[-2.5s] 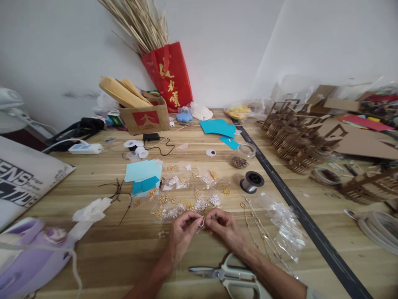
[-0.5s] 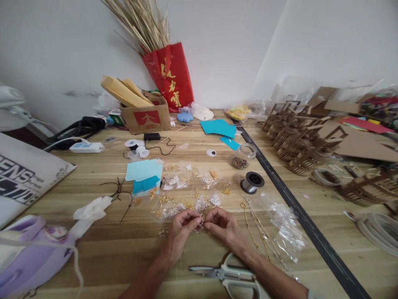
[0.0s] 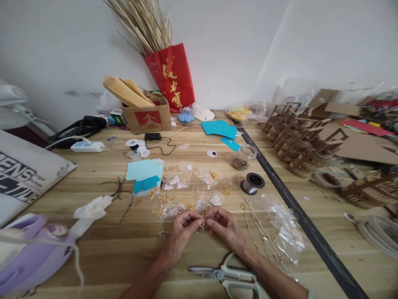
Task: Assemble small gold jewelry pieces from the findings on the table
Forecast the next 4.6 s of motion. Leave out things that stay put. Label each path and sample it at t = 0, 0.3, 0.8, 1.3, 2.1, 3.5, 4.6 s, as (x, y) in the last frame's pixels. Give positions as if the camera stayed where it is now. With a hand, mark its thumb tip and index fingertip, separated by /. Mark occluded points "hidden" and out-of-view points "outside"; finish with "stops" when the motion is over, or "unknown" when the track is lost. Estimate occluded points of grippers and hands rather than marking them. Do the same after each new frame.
right hand: (207, 221)/(207, 221) (208, 220)/(208, 224) (211, 217)/(211, 222) (216, 211)/(214, 215) (211, 218)/(211, 221) (208, 223)/(208, 226) (211, 220)/(210, 224)

